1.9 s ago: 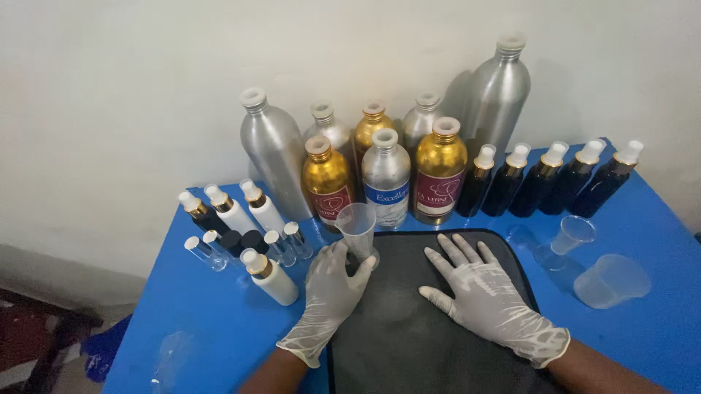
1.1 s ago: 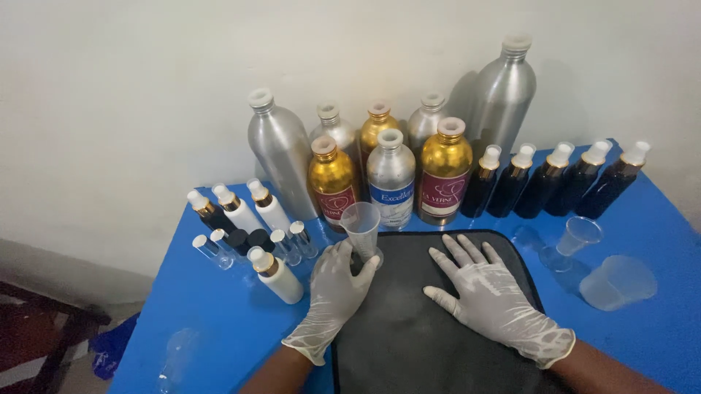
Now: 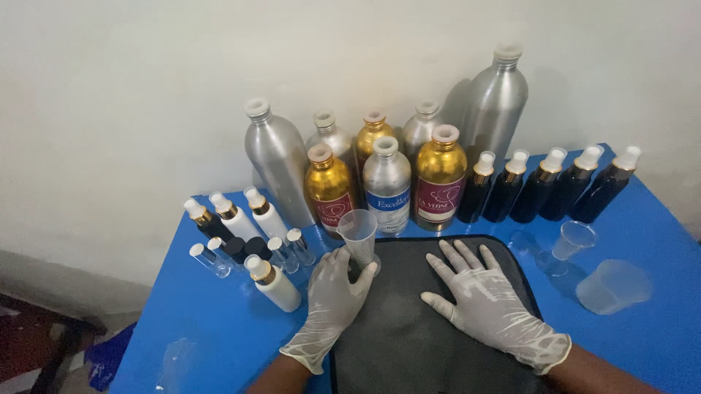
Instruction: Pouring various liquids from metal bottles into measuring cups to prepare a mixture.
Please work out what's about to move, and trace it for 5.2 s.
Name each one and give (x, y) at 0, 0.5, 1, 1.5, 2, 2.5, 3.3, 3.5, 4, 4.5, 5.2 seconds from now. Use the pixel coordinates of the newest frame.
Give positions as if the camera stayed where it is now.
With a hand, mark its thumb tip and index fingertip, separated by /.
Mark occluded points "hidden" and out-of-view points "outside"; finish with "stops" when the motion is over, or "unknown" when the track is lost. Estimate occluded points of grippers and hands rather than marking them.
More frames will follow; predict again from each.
gold metal bottle with maroon label: (439, 181) (439, 181) (439, 181) (439, 181) (439, 181) (439, 181) (439, 181) (439, 181) (438, 182) (442, 179) (457, 249)
white bottle stopper with red rim: (445, 134) (445, 134) (445, 134) (445, 134) hidden hidden hidden hidden hidden hidden (472, 198)
left hand: (374, 267)/(351, 260) (375, 265)/(351, 257) (374, 266)/(353, 259) (375, 266)/(354, 259) (377, 268)/(355, 256) (378, 266)/(358, 255) (379, 268)/(356, 259) (378, 268)/(357, 258) (378, 272)/(352, 247) (377, 272)/(350, 250) (375, 270)/(346, 246)
right hand: (425, 299)/(432, 254) (425, 298)/(432, 253) (427, 299)/(433, 252) (429, 232)/(437, 196) (372, 167)/(385, 145) (374, 155)/(386, 141) (371, 159)/(387, 151) (370, 157)/(387, 146) (421, 161)/(436, 135) (427, 148)/(444, 137) (448, 217)/(454, 182)

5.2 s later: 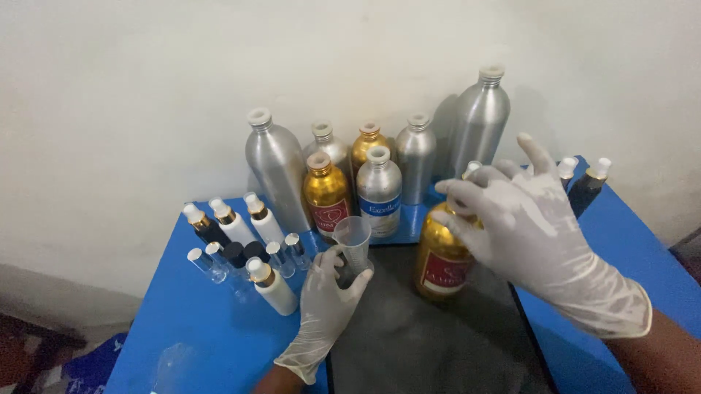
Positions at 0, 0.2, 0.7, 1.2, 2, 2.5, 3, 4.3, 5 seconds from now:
gold metal bottle with maroon label: (449, 247) (451, 266) (445, 266) (447, 271) (442, 283) (443, 282) (446, 285) (443, 283) (462, 272)
white bottle stopper with red rim: (461, 205) (459, 225) (454, 231) (459, 237) (447, 253) (448, 256) (456, 249) (390, 292) (399, 345)
left hand: (370, 274)/(342, 251) (371, 278)/(343, 263) (378, 296)/(350, 308) (386, 304)/(362, 313) (445, 267)/(447, 226) (466, 275)/(438, 234) (449, 268)/(463, 237) (410, 314)/(388, 271) (373, 315)/(345, 288)
right hand: (440, 220)/(445, 189) (438, 238)/(443, 207) (456, 298)/(462, 220) (433, 314)/(441, 259) (421, 327)/(424, 271) (423, 332)/(419, 299) (426, 327)/(425, 281) (426, 328)/(430, 275) (437, 313)/(447, 257)

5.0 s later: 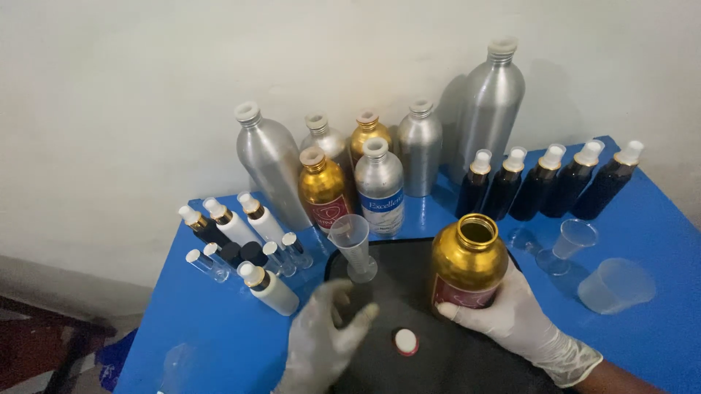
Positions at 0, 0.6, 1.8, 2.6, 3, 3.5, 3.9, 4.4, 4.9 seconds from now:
gold metal bottle with maroon label: (468, 268) (465, 256) (437, 221) (427, 222) stops
left hand: (377, 311)/(348, 282) (372, 267)/(348, 268) (380, 272)/(360, 269) stops
right hand: (443, 310)/(455, 249) (446, 301)/(473, 230) (427, 264)/(458, 192) (439, 255)/(449, 189) (443, 251)/(446, 190) (445, 249)/(442, 190) stops

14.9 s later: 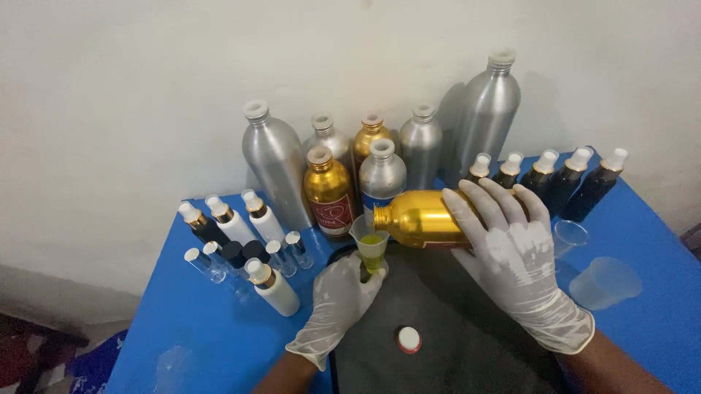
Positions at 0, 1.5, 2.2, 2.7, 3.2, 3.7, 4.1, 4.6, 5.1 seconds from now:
gold metal bottle with maroon label: (433, 219) (449, 232) (449, 231) (449, 237) stops
white bottle stopper with red rim: (409, 339) (409, 339) (409, 339) (409, 339) (409, 339) (427, 321) (444, 303) (492, 216) (462, 189)
right hand: (458, 247)/(447, 192) (426, 264)/(446, 211) (436, 260)/(470, 195) (527, 236)/(553, 169) (412, 355)/(402, 330) (422, 362)/(395, 344) (446, 324)/(433, 293) (483, 240)/(497, 233) (446, 207)/(460, 190)

